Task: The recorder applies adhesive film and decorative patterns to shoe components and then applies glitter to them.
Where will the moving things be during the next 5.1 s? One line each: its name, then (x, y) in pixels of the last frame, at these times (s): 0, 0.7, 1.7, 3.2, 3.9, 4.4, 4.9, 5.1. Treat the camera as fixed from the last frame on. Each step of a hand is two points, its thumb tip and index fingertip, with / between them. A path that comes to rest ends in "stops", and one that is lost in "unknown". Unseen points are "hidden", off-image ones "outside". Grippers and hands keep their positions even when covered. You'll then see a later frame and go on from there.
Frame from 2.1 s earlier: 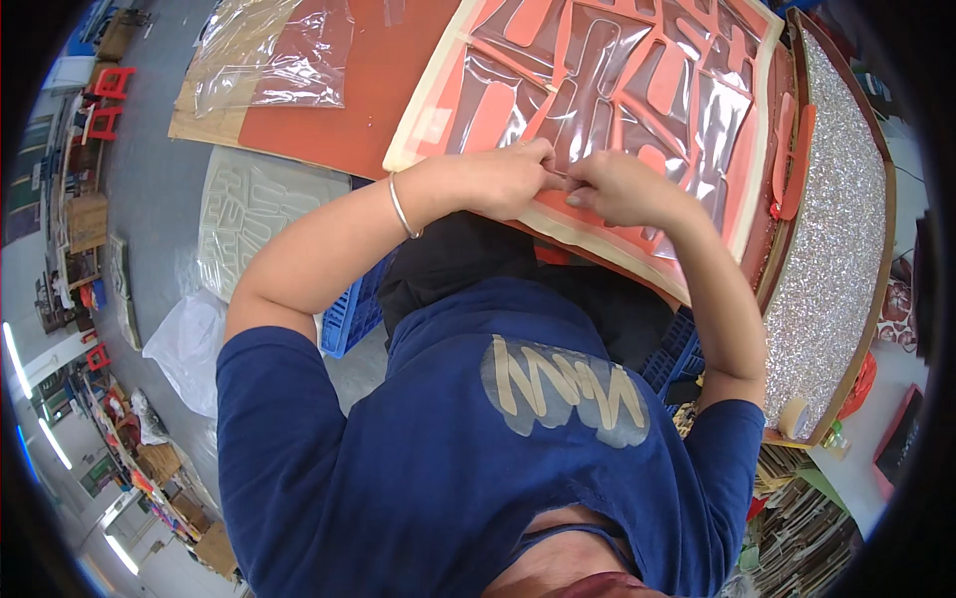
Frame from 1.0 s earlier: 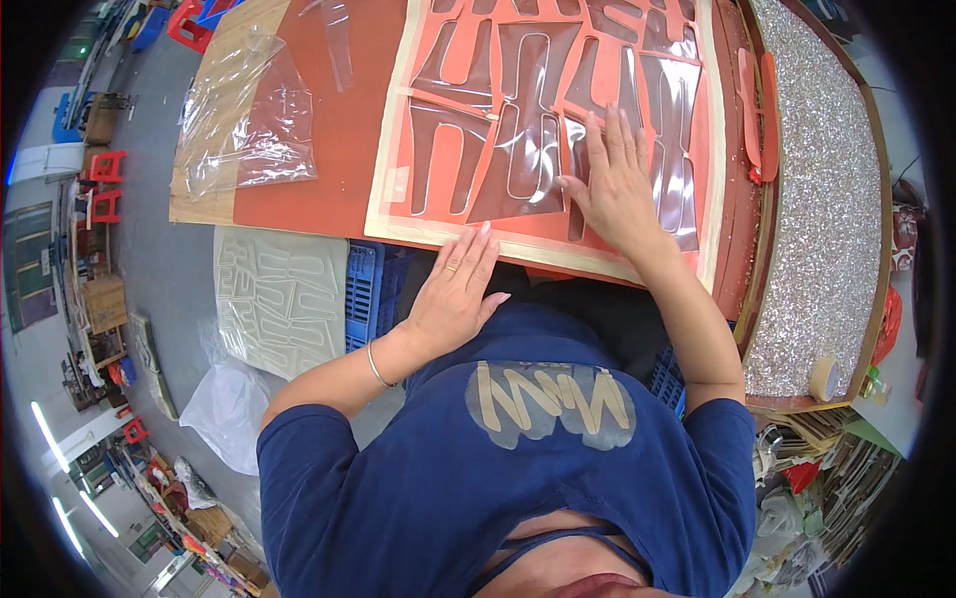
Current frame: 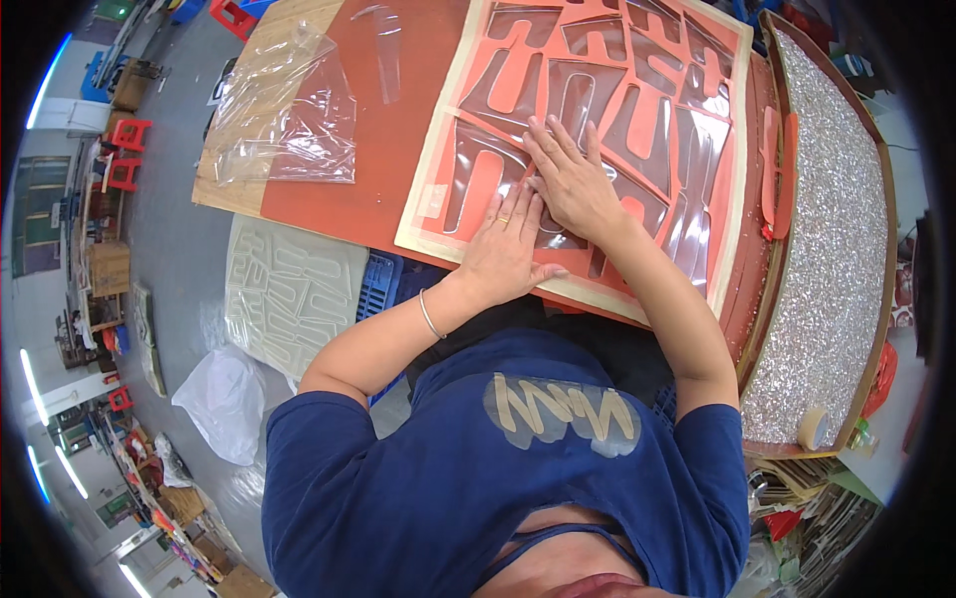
long orange rounded strip: (769, 166) (769, 166) (769, 166) (768, 167) (632, 199) (587, 234) (568, 139) (565, 143)
left hand: (563, 265)/(538, 196) (457, 104)/(461, 113) (449, 146)/(434, 168) (622, 216)/(603, 160) (645, 245)/(629, 210) (575, 228)/(613, 237) (547, 196)/(547, 224) (542, 196)/(541, 225)
right hand: (535, 177)/(533, 137) (534, 165)/(532, 147) (495, 131)/(478, 111) (769, 194)/(778, 180) (625, 256)/(633, 241) (631, 148)/(625, 133) (592, 73)/(593, 74) (588, 76)/(590, 78)

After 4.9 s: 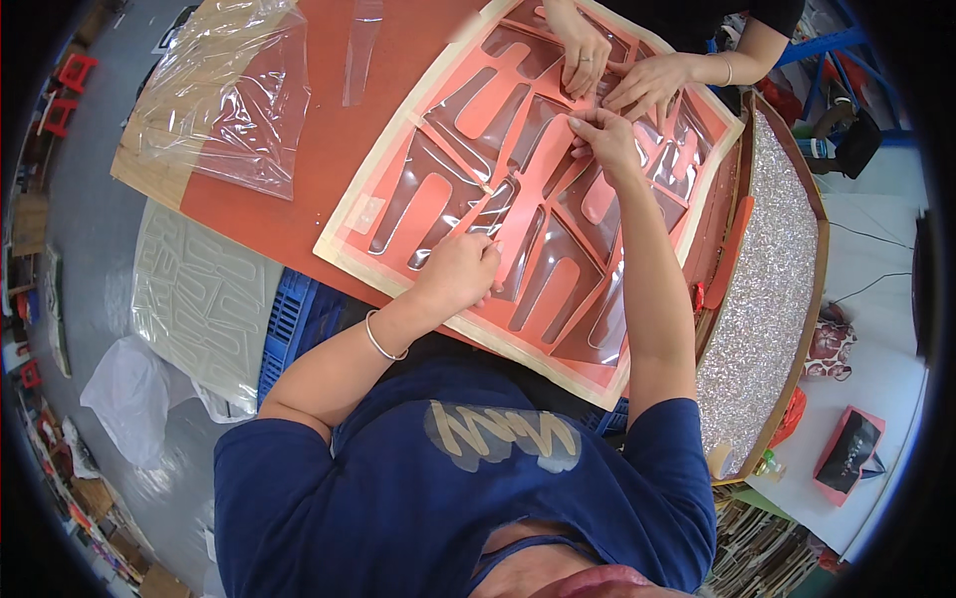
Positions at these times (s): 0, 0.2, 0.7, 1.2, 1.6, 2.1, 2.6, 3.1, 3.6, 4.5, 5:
long orange rounded strip: (732, 251) (732, 251) (732, 251) (732, 251) (732, 251) (732, 251) (732, 251) (738, 230) (620, 308) (626, 270) (628, 273)
left hand: (500, 245)/(493, 271) (495, 243)/(487, 271) (497, 245)/(486, 270) (496, 241)/(486, 268) (497, 245)/(484, 269) (478, 252)/(466, 276) (488, 272)/(480, 259) (513, 282)/(502, 274) (605, 331)/(588, 335) (609, 305)/(592, 320) (608, 304)/(593, 317)
right hand: (571, 117)/(569, 118) (565, 120)/(565, 121) (563, 122)/(565, 123) (540, 204)/(539, 178) (521, 237)/(519, 194) (508, 244)/(520, 193) (527, 220)/(536, 195) (740, 238)/(746, 239) (642, 278)/(639, 279) (655, 207)/(653, 213) (653, 211)/(659, 210)

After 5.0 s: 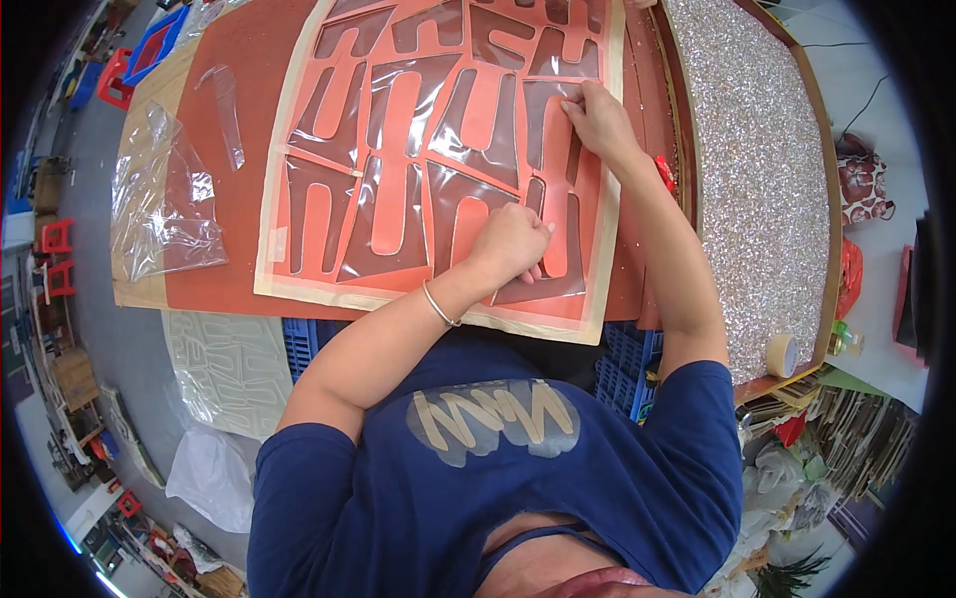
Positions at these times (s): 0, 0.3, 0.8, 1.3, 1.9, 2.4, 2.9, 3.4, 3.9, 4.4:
left hand: (550, 225)/(542, 246) (548, 221)/(539, 243) (555, 253)/(533, 262) (525, 314)/(521, 310) (538, 185)/(548, 147) (537, 161)/(548, 141) (558, 196)/(550, 142) (527, 327)/(505, 252) (526, 334)/(510, 257) (430, 297)/(397, 247)
right hand: (565, 105)/(574, 102) (567, 177)/(560, 164) (573, 195)/(549, 174) (568, 276)/(540, 253) (569, 275)/(546, 248) (594, 220)/(572, 208) (571, 265)/(553, 248) (537, 232)/(532, 192) (492, 145)/(496, 98) (454, 164)/(468, 97)

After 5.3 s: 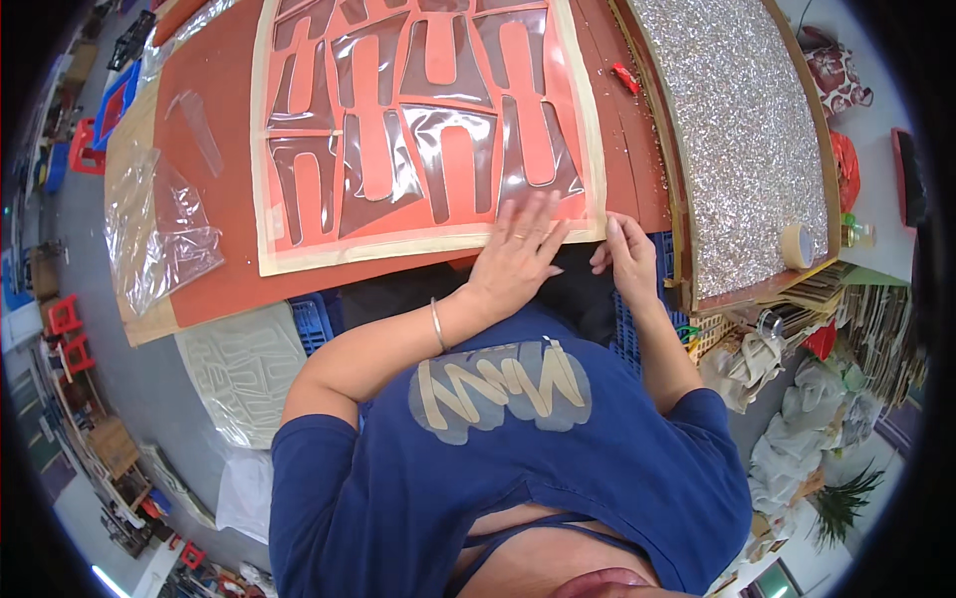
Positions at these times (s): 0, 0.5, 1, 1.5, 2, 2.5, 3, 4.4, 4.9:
left hand: (557, 272)/(561, 218) (571, 193)/(559, 208) (566, 212)/(562, 212) (501, 162)/(516, 132) (548, 276)/(537, 193) (558, 267)/(552, 192) (558, 261)/(554, 192) (543, 242)/(558, 197) (546, 244)/(559, 189)
right hand: (608, 227)/(597, 223) (563, 225)/(579, 200) (577, 217)/(574, 227) (584, 226)/(582, 235) (591, 237)/(591, 245) (587, 177)/(596, 152) (611, 173)/(599, 178) (559, 135)/(576, 84) (482, 144)/(489, 85)

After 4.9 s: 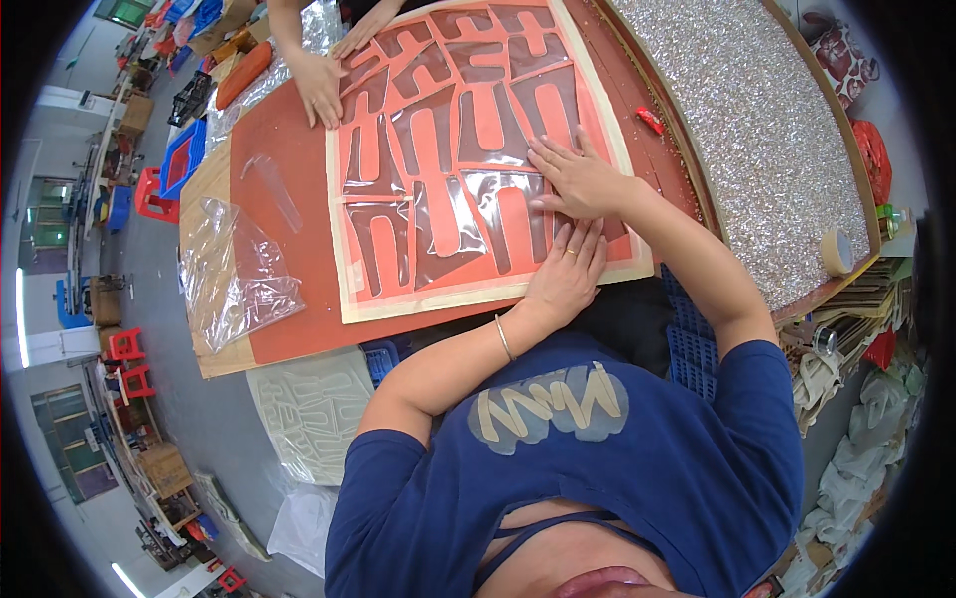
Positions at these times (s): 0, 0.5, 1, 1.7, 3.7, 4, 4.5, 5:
orange template sheet with clear film and taped border: (459, 157) (459, 157) (459, 157) (461, 131) hidden hidden (787, 77) (766, 95)
left hand: (597, 287)/(604, 236) (602, 294)/(604, 241) (604, 294)/(605, 239) (311, 323)/(313, 308) unknown
right hand: (531, 201)/(532, 146) (547, 89)/(579, 55) (446, 192)/(433, 141) (440, 207)/(426, 145) (657, 73)/(652, 54) (722, 200)/(710, 160) (791, 179)/(795, 168) (839, 190)/(833, 182)

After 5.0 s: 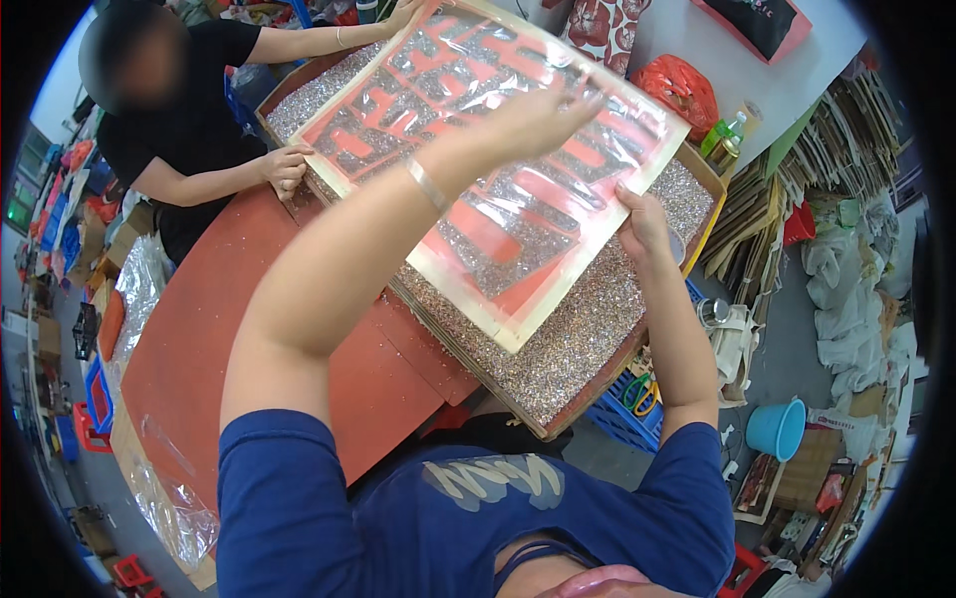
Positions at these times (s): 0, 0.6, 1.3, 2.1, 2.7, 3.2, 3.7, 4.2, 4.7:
orange template sheet with clear film and taped border: (485, 149) (462, 171) (455, 179) stops
roll of beige masking tape: (672, 248) (646, 236) (550, 157) (516, 92) (478, 104) (475, 128) (580, 165) (589, 190) (487, 193)
left hand: (574, 111)/(579, 97) (515, 296)/(496, 234) (504, 304)/(496, 237) (511, 316)/(508, 249) (508, 308)/(504, 241) (502, 305)/(498, 241) stops
right hand: (617, 184)/(609, 178) (633, 226)/(654, 199) (545, 160)/(553, 134) (508, 99)/(519, 74) (470, 120)/(474, 106) (470, 141)/(478, 107) (573, 174)/(587, 142) (580, 218)/(588, 182) (487, 221)/(481, 182)

